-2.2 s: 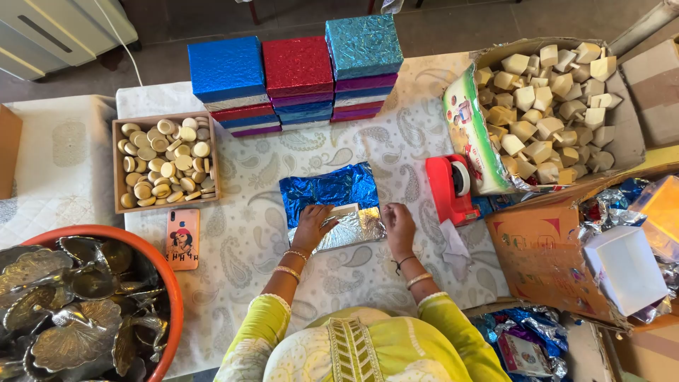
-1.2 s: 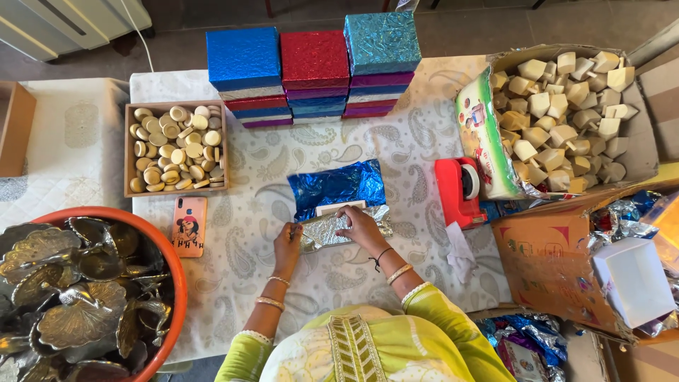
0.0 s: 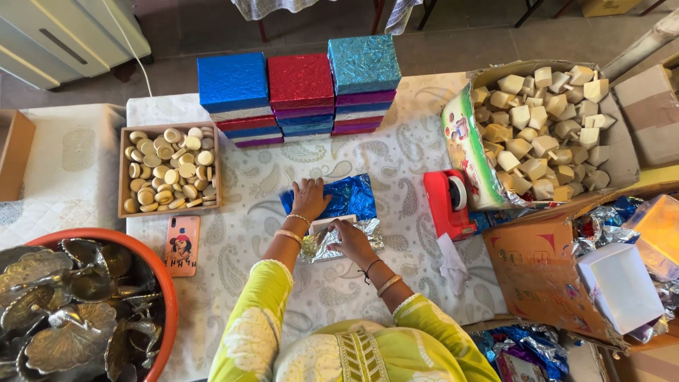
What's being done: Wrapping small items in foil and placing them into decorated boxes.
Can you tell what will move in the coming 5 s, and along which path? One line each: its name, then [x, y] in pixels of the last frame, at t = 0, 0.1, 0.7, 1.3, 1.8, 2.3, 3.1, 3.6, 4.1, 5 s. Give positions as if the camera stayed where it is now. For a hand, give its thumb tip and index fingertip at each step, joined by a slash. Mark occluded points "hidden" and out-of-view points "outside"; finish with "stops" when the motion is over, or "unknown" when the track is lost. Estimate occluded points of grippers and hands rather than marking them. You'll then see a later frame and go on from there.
blue and silver foil sheet: [335, 215] [335, 215] [334, 229] [332, 234] stops
left hand: [331, 196]/[320, 180] [330, 197]/[320, 184] [336, 218]/[335, 214] [329, 241]/[336, 226] [329, 246]/[336, 228] [339, 252]/[337, 234] [332, 254]/[339, 236] [328, 256]/[339, 238] [330, 257]/[335, 246] [290, 221]/[297, 218]
right hand: [326, 248]/[331, 229] [326, 249]/[331, 230] [326, 248]/[332, 223] [333, 244]/[336, 232] [339, 241]/[343, 235] [347, 229]/[355, 218] [370, 216]/[379, 210] [377, 227]/[383, 220] [341, 252]/[334, 239] [339, 255]/[329, 242]

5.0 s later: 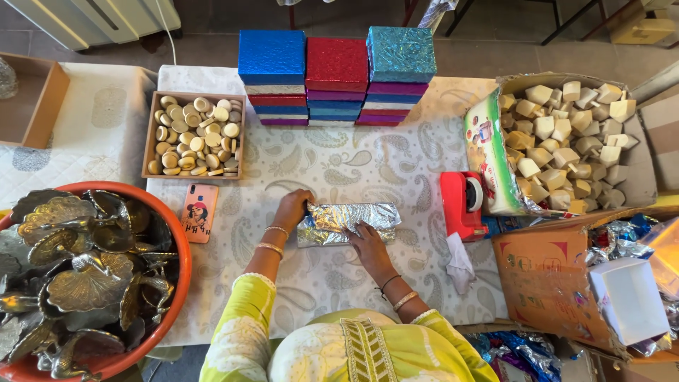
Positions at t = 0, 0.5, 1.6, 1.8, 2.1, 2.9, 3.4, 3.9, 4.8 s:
left hand: [306, 204]/[314, 201] [295, 202]/[295, 200] [333, 242]/[343, 233] [333, 240]/[346, 228] [341, 238]/[346, 229] [343, 239]/[350, 230] [337, 244]/[352, 237] [340, 242]/[351, 236] [342, 237]/[338, 228]
right hand: [352, 242]/[344, 228] [351, 241]/[345, 229] [360, 243]/[359, 234] [358, 251]/[356, 243] [359, 251]/[354, 238] [358, 234]/[360, 220] [359, 232]/[360, 225] [365, 227]/[359, 218] [366, 226]/[360, 219]

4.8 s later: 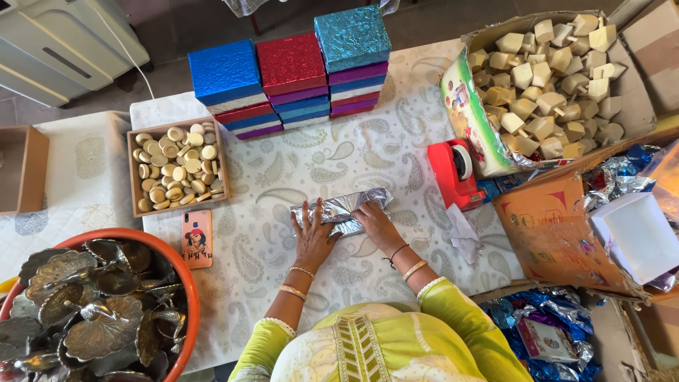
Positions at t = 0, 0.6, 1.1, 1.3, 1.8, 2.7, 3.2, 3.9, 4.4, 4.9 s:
left hand: [340, 234]/[335, 226] [341, 233]/[334, 218] [308, 232]/[296, 236] [291, 231]/[287, 223] [335, 243]/[342, 222] [335, 242]/[344, 224] [336, 247]/[344, 224] stops
right hand: [360, 219]/[353, 214] [353, 232]/[348, 221] [353, 233]/[345, 223] [354, 232]/[345, 223] [357, 231]/[349, 224] [357, 236]/[358, 228] [490, 191]/[494, 185] [467, 187]/[467, 188] [474, 191]/[477, 187] [470, 202]/[473, 200]

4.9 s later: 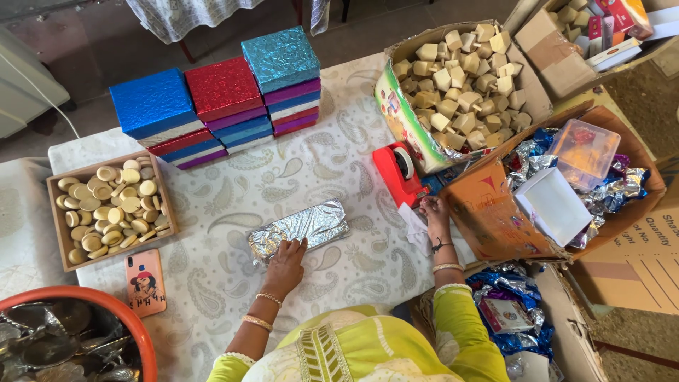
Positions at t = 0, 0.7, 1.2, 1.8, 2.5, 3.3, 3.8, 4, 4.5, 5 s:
left hand: [298, 266]/[305, 240] [298, 264]/[305, 238] [299, 267]/[304, 238] [300, 269]/[303, 240] [291, 244]/[296, 235] [302, 238]/[285, 216] [298, 229]/[281, 205] [295, 226]/[282, 203] [295, 214]/[289, 205] [289, 208]/[284, 203]
right hand: [424, 199]/[426, 197] [341, 226]/[341, 226] [310, 234]/[311, 232] [309, 236]/[318, 224] [345, 241]/[351, 242] [319, 227]/[325, 221] [315, 218]/[315, 198] [314, 221]/[314, 198] [306, 215]/[310, 201] [303, 211]/[312, 203]

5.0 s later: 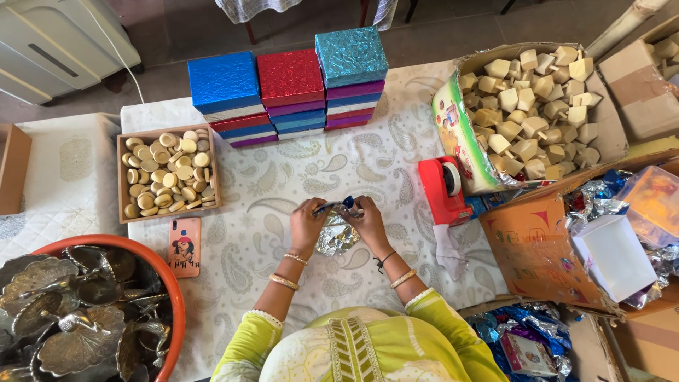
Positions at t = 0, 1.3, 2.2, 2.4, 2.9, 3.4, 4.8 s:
left hand: [328, 208]/[324, 202] [340, 241]/[339, 218] [341, 237]/[345, 211] [339, 235]/[344, 212] [340, 223]/[339, 207] [332, 213]/[331, 207] [319, 215]/[317, 214]
right hand: [341, 213]/[350, 207] [345, 213]/[351, 207] [353, 220]/[361, 205] [353, 218]/[356, 207] [349, 224]/[348, 211] [344, 223]/[337, 214] [345, 220]/[329, 214]

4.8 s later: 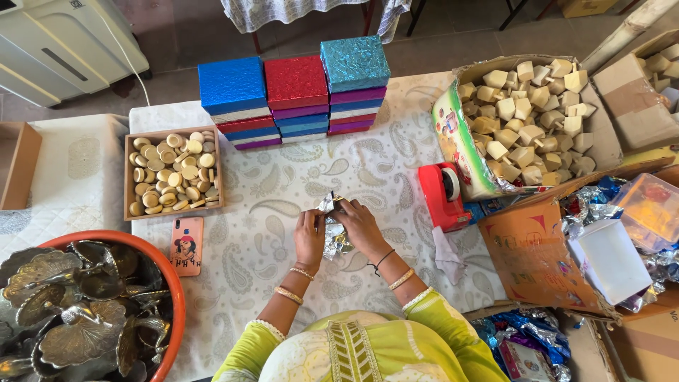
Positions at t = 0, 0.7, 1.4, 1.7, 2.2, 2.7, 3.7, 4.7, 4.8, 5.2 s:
left hand: [321, 216]/[319, 214] [327, 222]/[330, 212] [330, 230]/[335, 212] [332, 230]/[337, 215] [333, 231]/[337, 214] [333, 231]/[337, 217] [332, 230]/[337, 212] [323, 208]/[324, 196] [324, 207]/[326, 198] [324, 208]/[326, 205]
right hand: [346, 220]/[330, 214] [349, 215]/[341, 201] [347, 206]/[346, 192] [340, 202]/[335, 192] [340, 201]/[336, 197] [332, 205]/[334, 199] [354, 200]/[360, 194] [337, 207]/[343, 198] [339, 207]/[343, 199] [345, 206]/[343, 202]

